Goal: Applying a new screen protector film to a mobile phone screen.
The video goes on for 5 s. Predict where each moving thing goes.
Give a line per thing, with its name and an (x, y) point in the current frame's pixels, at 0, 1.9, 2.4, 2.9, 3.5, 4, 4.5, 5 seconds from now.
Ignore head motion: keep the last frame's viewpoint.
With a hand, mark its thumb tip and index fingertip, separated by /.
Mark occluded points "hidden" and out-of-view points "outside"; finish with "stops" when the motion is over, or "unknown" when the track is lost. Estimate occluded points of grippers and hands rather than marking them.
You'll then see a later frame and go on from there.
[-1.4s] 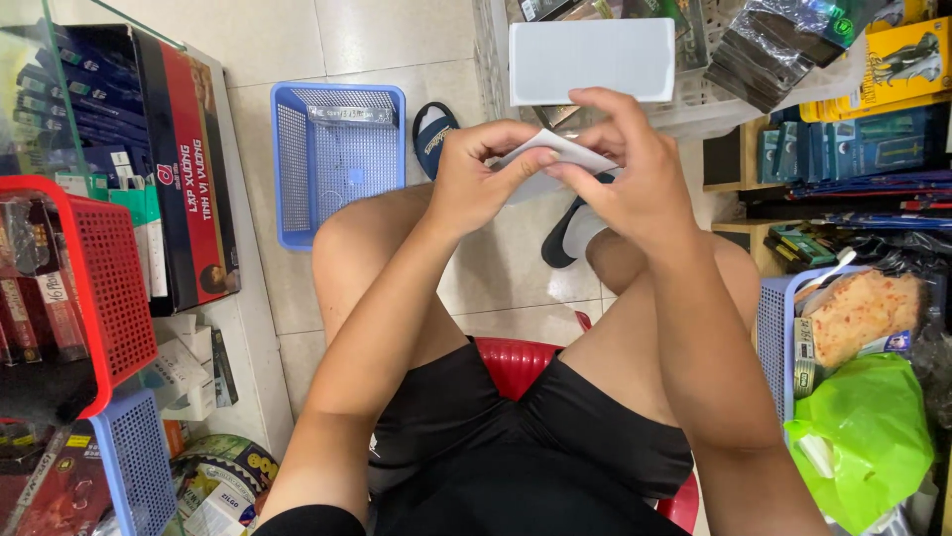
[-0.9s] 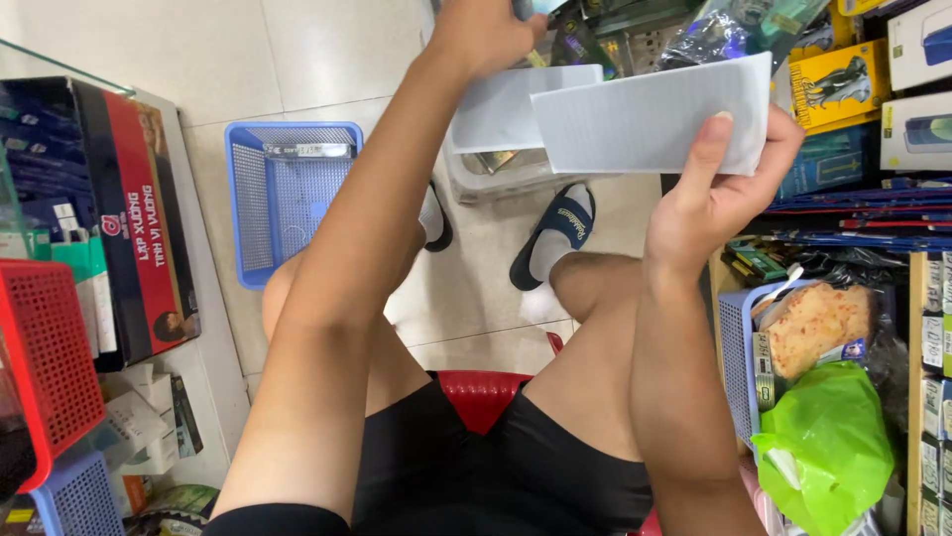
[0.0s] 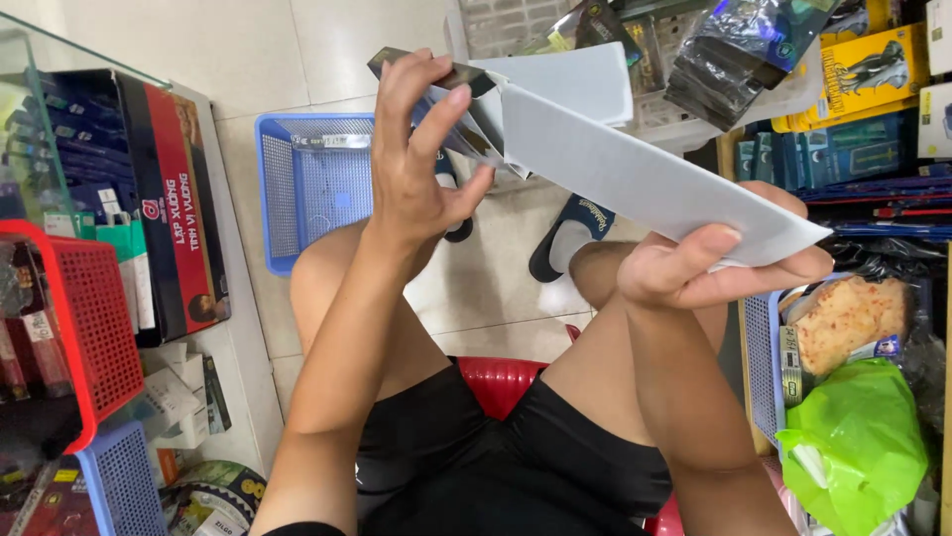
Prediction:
white paper sleeve: (568, 82) (594, 76) (615, 67) (464, 227) (455, 240) (484, 211) (413, 177) (387, 156)
black glass screen protector: hidden hidden hidden (476, 154) (517, 189) (543, 215) (465, 204) (438, 175)
anti-static screen protector box: (454, 107) hidden outside stops
right hand: (726, 225)/(765, 218) (653, 73)/(669, 83) (692, 55)/(706, 58) (499, 169)/(508, 160) (521, 203)/(521, 191) (642, 150)/(638, 143) (487, 294)/(481, 224) (439, 333)/(411, 263)

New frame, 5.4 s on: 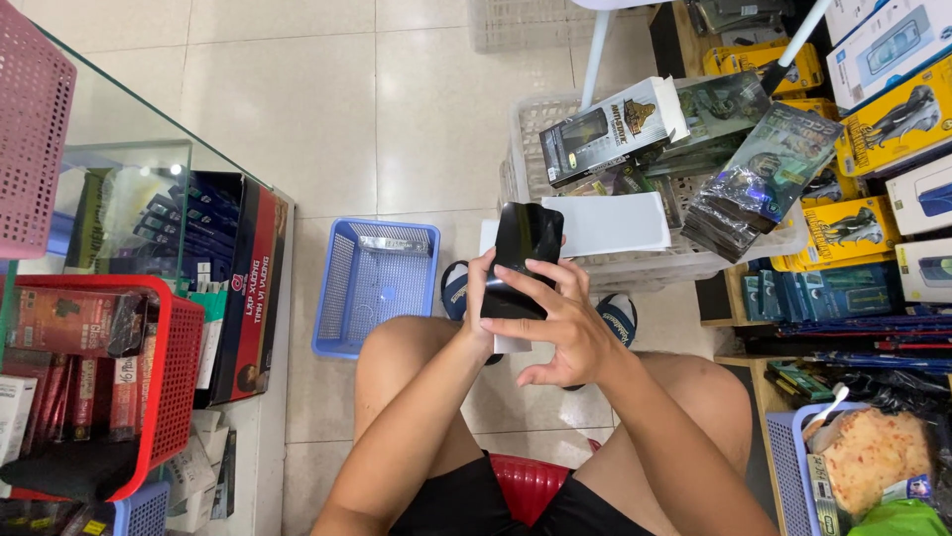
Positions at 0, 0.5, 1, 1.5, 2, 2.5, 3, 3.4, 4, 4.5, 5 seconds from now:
white paper sleeve: (494, 261) (505, 304) (538, 291) (535, 273) (536, 272) (552, 292) (548, 289) (550, 286) (543, 285) (573, 275) (671, 223)
black glass screen protector: (522, 268) (533, 291) (581, 300) (682, 260) (630, 257) (620, 261) (578, 261) (577, 263) hidden hidden hidden
anti-static screen protector box: (611, 131) (611, 131) (611, 131) (611, 131) (611, 131) (611, 131) (611, 131) (611, 131) (611, 131) (611, 131) (638, 115)
left hand: (488, 248)/(547, 241) (507, 262)/(551, 274) (555, 288)/(559, 287) (529, 273)/(529, 266) (533, 273)/(530, 258) (552, 285)/(553, 273) (548, 278)/(549, 268) (545, 272)/(546, 263) (541, 271)/(542, 263) (558, 253)/(562, 249) (614, 162)/(628, 70)
right hand: (513, 387)/(490, 325) (572, 300)/(527, 251) (604, 281)/(604, 263) (745, 271)/(765, 257) (686, 262)/(709, 253) (654, 252)/(687, 231) (592, 283)/(590, 257) (598, 291)/(622, 235) (576, 307)/(568, 263) (588, 272)/(595, 255) (735, 226)/(735, 216)

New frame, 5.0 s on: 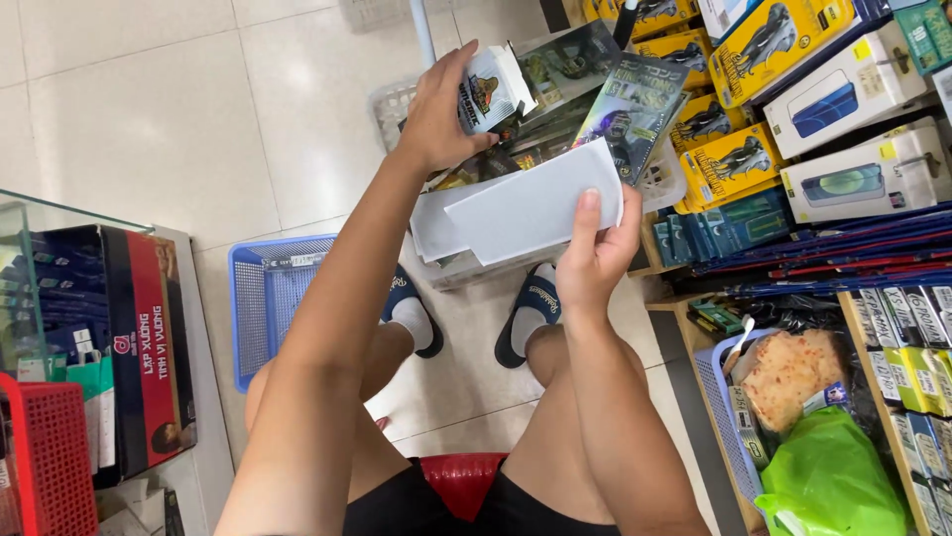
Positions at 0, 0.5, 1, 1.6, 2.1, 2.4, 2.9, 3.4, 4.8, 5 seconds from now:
white paper sleeve: (535, 204) (528, 211) (507, 245) (455, 237) hidden hidden hidden hidden hidden hidden
white paper sleeve: (437, 223) (437, 223) (437, 223) (437, 223) (437, 223) (474, 192) (493, 199) (484, 215) (379, 329) (376, 330)
anti-static screen protector box: (488, 92) (444, 131) (392, 236) (401, 239) (414, 119) (469, 79) (493, 93) (474, 100) stops
left hand: (490, 142)/(473, 44) (465, 180)/(417, 74) (428, 267)/(381, 197) (436, 268)/(392, 197) (440, 168)/(382, 66) (489, 117)/(446, 37) (482, 133)/(461, 71) (446, 284)/(437, 233) (454, 339)/(478, 306) (453, 337)/(480, 312)
right hand: (594, 197)/(598, 184) (588, 221)/(602, 212) (549, 272)/(586, 261) (484, 269)/(502, 217) (503, 211)/(539, 165) (507, 201)/(548, 183) (542, 191)/(552, 200) (542, 200)/(554, 205) (459, 283)/(469, 278) (467, 288)/(472, 280)

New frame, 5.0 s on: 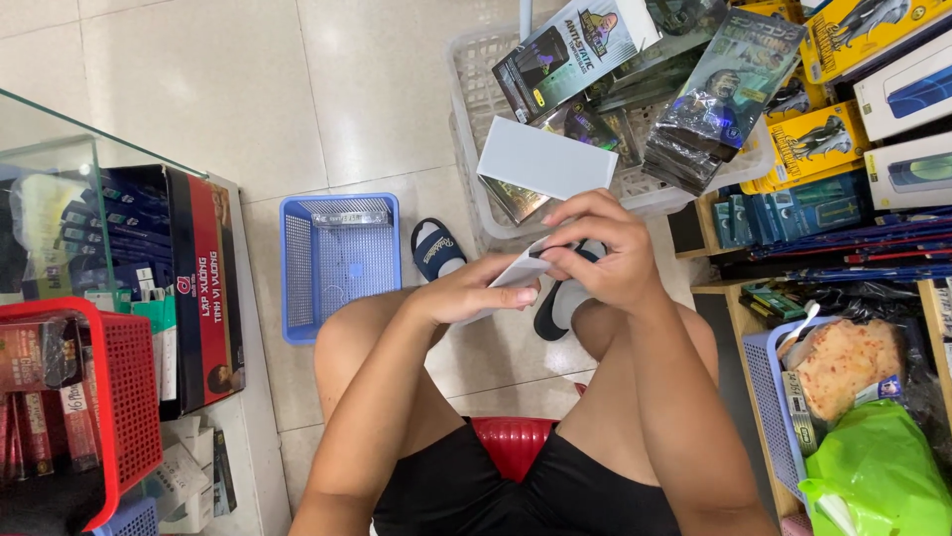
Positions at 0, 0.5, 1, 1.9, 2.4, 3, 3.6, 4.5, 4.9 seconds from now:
white paper sleeve: (515, 274) (504, 272) (521, 270) (420, 225) (417, 226) (441, 229) (464, 244) (505, 261) (519, 270)
black glass screen protector: (553, 249) (643, 232) (564, 278) (490, 260) (480, 247) (497, 248) (517, 267) (547, 285) (561, 287)
left hand: (532, 300)/(553, 278) (525, 252)/(543, 255) (519, 283)/(572, 285) (427, 266)/(516, 223) (425, 252)/(500, 230) (443, 248)/(507, 221) (460, 260)/(542, 251) (503, 269)/(582, 289) (512, 282)/(577, 321)
right hand: (551, 250)/(558, 242) (753, 202)/(741, 193) (624, 216)/(627, 210) (496, 419)/(463, 361) (490, 389)/(455, 330) (516, 343)/(468, 288) (555, 294)/(491, 247) (600, 236)/(535, 197) (615, 222)/(555, 176)

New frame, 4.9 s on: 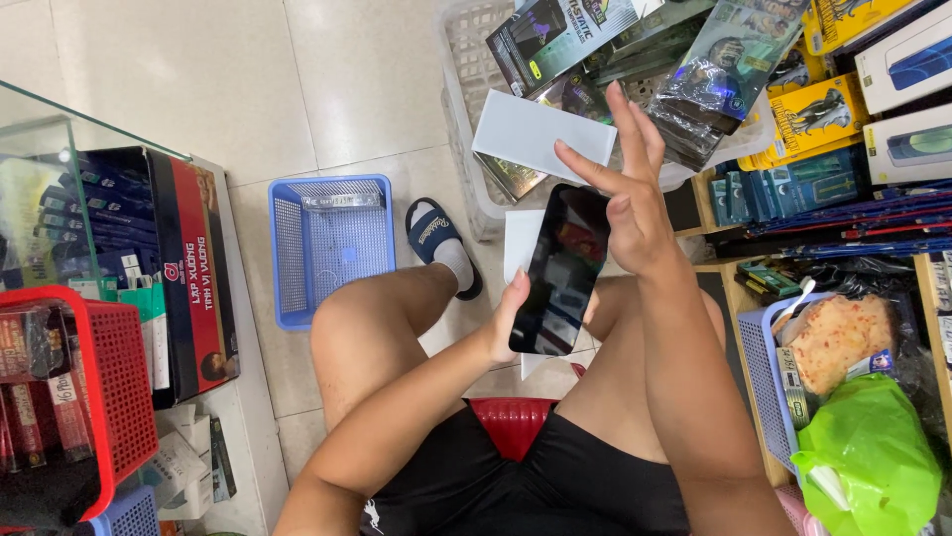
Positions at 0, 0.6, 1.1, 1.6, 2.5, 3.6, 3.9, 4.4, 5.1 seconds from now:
white paper sleeve: (521, 253) (515, 268) (517, 238) (511, 235) (495, 257) (516, 252) (524, 238) stops
black glass screen protector: (561, 270) (556, 260) (653, 185) (618, 188) (597, 187) (586, 199) (590, 188) (591, 176) (582, 180)
left hand: (511, 266)/(578, 304) (525, 237)/(535, 231) (512, 234)/(511, 220) (508, 229)/(507, 213) (512, 223)/(512, 203) (526, 231)/(527, 211) stops
right hand: (620, 200)/(555, 154) (571, 222)/(578, 216) (749, 178)/(751, 156) (700, 182)/(708, 167) (659, 158)/(660, 152) (619, 173)/(624, 162) (602, 181)/(638, 145) (642, 204)/(673, 125) (612, 223)/(618, 147)

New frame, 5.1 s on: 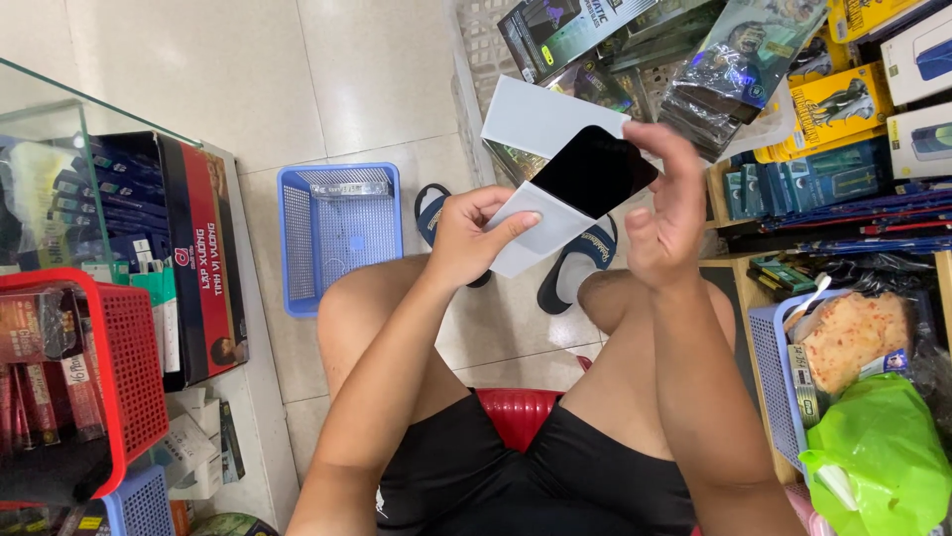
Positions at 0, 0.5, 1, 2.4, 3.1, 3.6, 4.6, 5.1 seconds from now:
white paper sleeve: (535, 231) (537, 236) (536, 235) (543, 221) (659, 154) (666, 146) (635, 191) hidden
black glass screen protector: (595, 173) (571, 193) (559, 197) hidden hidden hidden hidden hidden
anti-static screen protector box: (574, 25) (574, 25) (574, 25) (574, 25) outside outside (491, 184) (517, 179)
left hand: (533, 219)/(535, 206) (531, 223)/(535, 209) (528, 222)/(531, 208) (536, 216)/(536, 207) (596, 55)/outside (611, 24)/outside (502, 217)/(487, 121) (516, 218)/(490, 115)
right hand: (625, 216)/(633, 139) (601, 236)/(610, 163) (573, 250)/(573, 182) (551, 224)/(561, 199) (730, 136)/(727, 142) (771, 138)/(758, 121) (668, 198)/(712, 178) (637, 179)/(660, 132)

